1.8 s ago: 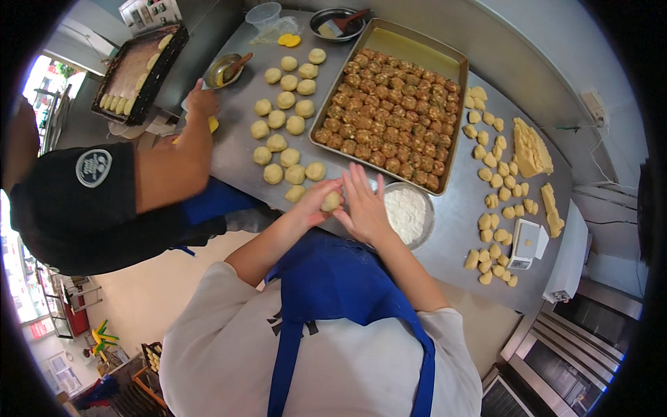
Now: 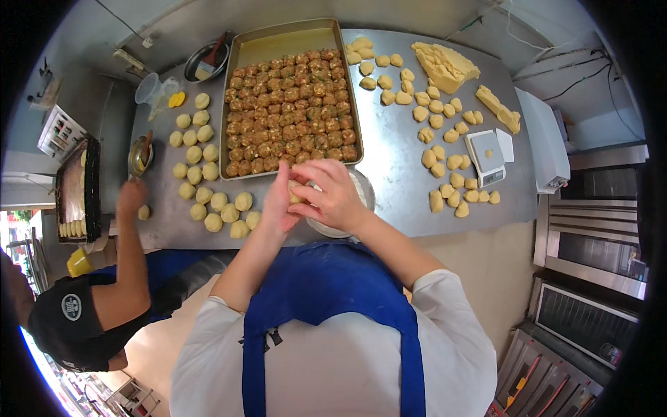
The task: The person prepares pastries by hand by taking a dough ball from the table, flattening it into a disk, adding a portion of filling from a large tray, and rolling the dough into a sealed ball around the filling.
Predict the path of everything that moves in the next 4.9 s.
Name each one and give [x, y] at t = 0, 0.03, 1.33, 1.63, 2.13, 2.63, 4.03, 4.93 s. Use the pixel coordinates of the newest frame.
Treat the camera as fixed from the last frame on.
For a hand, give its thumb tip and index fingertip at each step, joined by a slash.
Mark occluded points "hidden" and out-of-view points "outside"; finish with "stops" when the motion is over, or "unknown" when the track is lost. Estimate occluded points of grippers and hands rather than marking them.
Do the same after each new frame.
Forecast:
pale dough piece: [297, 193] [297, 193] [288, 226] [285, 171] [281, 187] [294, 206] [307, 184] [308, 190]
brown filling ball: hidden hidden hidden hidden [328, 57] [327, 57] [317, 141] [307, 192]
left hand: [280, 162]/[311, 164] [277, 164]/[312, 167] [233, 177]/[309, 153] [238, 170]/[283, 150] [271, 187]/[280, 181] [281, 206]/[291, 200] [300, 175]/[311, 172] [293, 179]/[309, 166]
right hand: [297, 211]/[297, 186] [295, 212]/[295, 183] [293, 203]/[287, 187] [287, 168]/[285, 152] [331, 60]/[332, 50] [329, 63]/[326, 52] [325, 143]/[316, 120] [305, 192]/[301, 168]

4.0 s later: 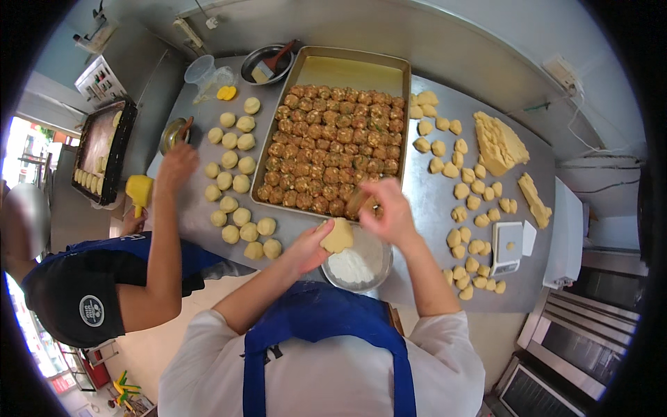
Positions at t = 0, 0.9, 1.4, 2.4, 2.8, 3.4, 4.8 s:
pale dough piece: [337, 236] [337, 252] [331, 243] [339, 239] [332, 244] [336, 237] [326, 242]
brown filling ball: [361, 201] [336, 254] [338, 249] [342, 239] [340, 240] [337, 241] hidden
left hand: [333, 225]/[343, 223] [327, 237]/[346, 228] [327, 238]/[344, 222] [330, 230]/[346, 212] [333, 239]/[344, 215] [330, 237]/[337, 210] [303, 206]/[342, 210]
right hand: [367, 205]/[367, 180] [334, 255]/[338, 233] [335, 244]/[331, 230] [349, 232]/[338, 223] [347, 242]/[330, 239] [345, 245]/[332, 234] [319, 261]/[317, 229]

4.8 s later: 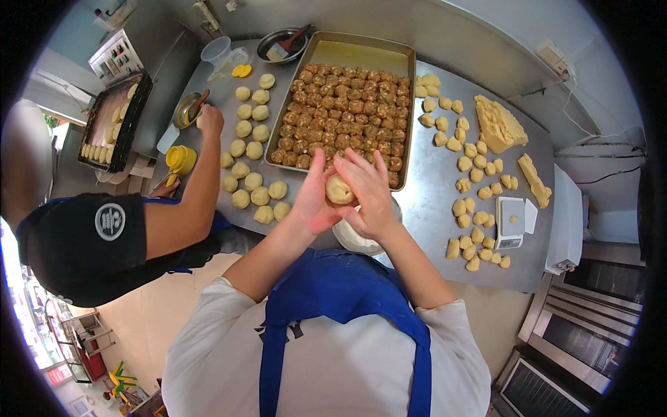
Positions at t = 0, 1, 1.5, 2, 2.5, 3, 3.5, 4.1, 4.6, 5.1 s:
pale dough piece: [339, 189] [310, 205] [299, 211] [203, 146] [203, 146] [203, 146] hidden hidden hidden hidden
pale dough piece: [426, 120] [426, 120] [426, 120] [426, 120] [426, 120] [417, 128] [367, 219] [343, 240] [340, 233] [337, 194]
left hand: [317, 153]/[354, 159] [311, 182]/[334, 178] [292, 182]/[313, 189] [248, 160]/[252, 159] [348, 181]/[370, 189] [335, 203]/[352, 204] [319, 200]/[335, 199] [321, 192]/[368, 198] [298, 194]/[345, 184] [280, 152]/[338, 145]
right hand: [335, 197]/[333, 168] [315, 207]/[312, 188] [311, 221]/[316, 194] [370, 261]/[372, 244] [392, 193]/[393, 181] [421, 131]/[422, 129] [368, 221]/[371, 213] [329, 256]/[335, 198] [315, 213]/[320, 200] [344, 204]/[351, 187]

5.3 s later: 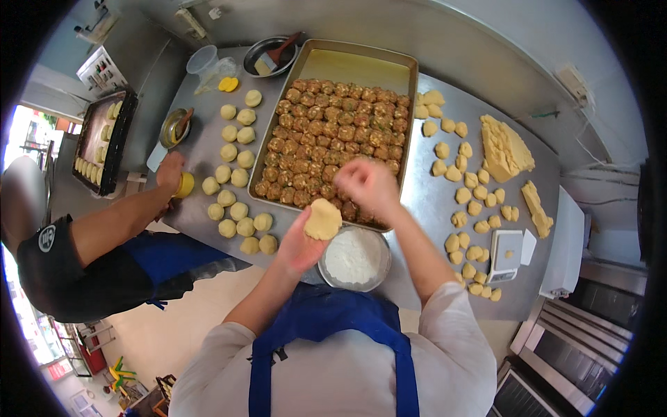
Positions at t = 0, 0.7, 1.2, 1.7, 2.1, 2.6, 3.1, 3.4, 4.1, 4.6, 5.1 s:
pale dough piece: [323, 220] [324, 231] [348, 254] [354, 250] [343, 255] [332, 252] [322, 257] [329, 262] [341, 272] [325, 270] [305, 263]
brown filling ball: [402, 101] [392, 95] [352, 255] [355, 260] [343, 266] [328, 271] [328, 275] [329, 278] [341, 288] hidden hidden
left hand: [299, 205]/[324, 203] [322, 226]/[330, 221] [345, 240]/[359, 234] [342, 243]/[360, 230] [334, 244]/[352, 224] [323, 247]/[332, 216] [327, 251]/[337, 222] [330, 258]/[333, 224] [333, 267]/[347, 232] [302, 224]/[348, 221] [299, 214]/[312, 223]
right hand: [342, 175]/[349, 170] [391, 92]/[395, 92] [344, 255]/[348, 227] [346, 254]/[361, 231] [347, 255]/[351, 235] [336, 253]/[330, 234] [336, 252]/[324, 245] [339, 264]/[323, 256] [353, 274]/[334, 261] [320, 283]/[317, 250] [307, 258]/[292, 240]

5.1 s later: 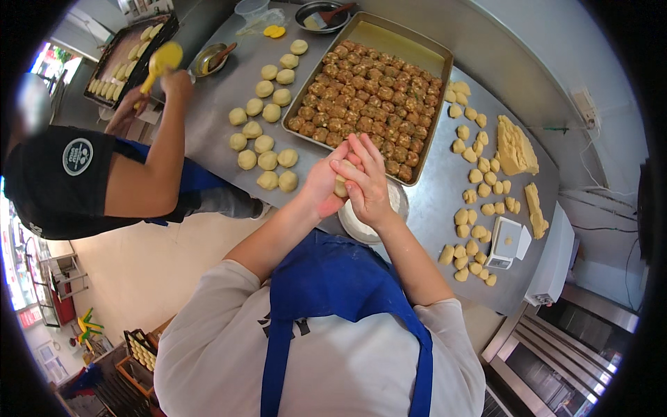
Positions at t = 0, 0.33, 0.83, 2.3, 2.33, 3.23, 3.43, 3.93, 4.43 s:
pale dough piece: [341, 187] [294, 178] [222, 120] stops
pale dough piece: [459, 146] [459, 146] [459, 146] [351, 200] [352, 197] [348, 212] [353, 211] [354, 165] [339, 170]
left hand: [340, 142]/[352, 151] [282, 149]/[294, 153] [297, 143]/[313, 146] [345, 176]/[363, 180] [350, 172]/[368, 178] [330, 167]/[368, 170] [350, 157]/[385, 174] [329, 122]/[375, 132] [336, 157]/[342, 158]
right hand: [346, 180]/[335, 159] [308, 188]/[310, 160] [361, 239]/[370, 219] [358, 204]/[368, 196] [355, 203]/[365, 195] [336, 188]/[345, 174] [377, 157]/[352, 151] [363, 167]/[372, 148] [412, 86]/[419, 82]

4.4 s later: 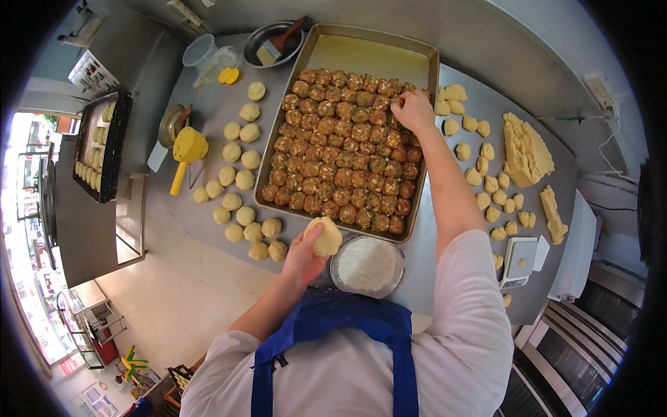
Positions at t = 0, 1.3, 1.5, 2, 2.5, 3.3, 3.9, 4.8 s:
pale dough piece: [324, 237] [377, 283] [361, 287] [350, 303] [348, 309] [345, 296] [369, 287] [342, 308]
brown filling ball: [398, 102] [381, 271] [363, 275] [347, 295] [350, 295] [363, 283] [373, 274] hidden
left hand: [317, 226]/[326, 221] [369, 268]/[387, 259] [355, 272]/[375, 259] [343, 277]/[362, 261] [339, 283]/[362, 255] [348, 276]/[364, 248] [353, 271]/[363, 241] [304, 255]/[367, 245]
right hand: [396, 105]/[404, 97] [367, 272]/[379, 252] [357, 283]/[362, 260] [346, 290]/[345, 276] [363, 291]/[348, 276] [361, 284]/[348, 273] [372, 277]/[365, 257] [349, 312]/[342, 281]

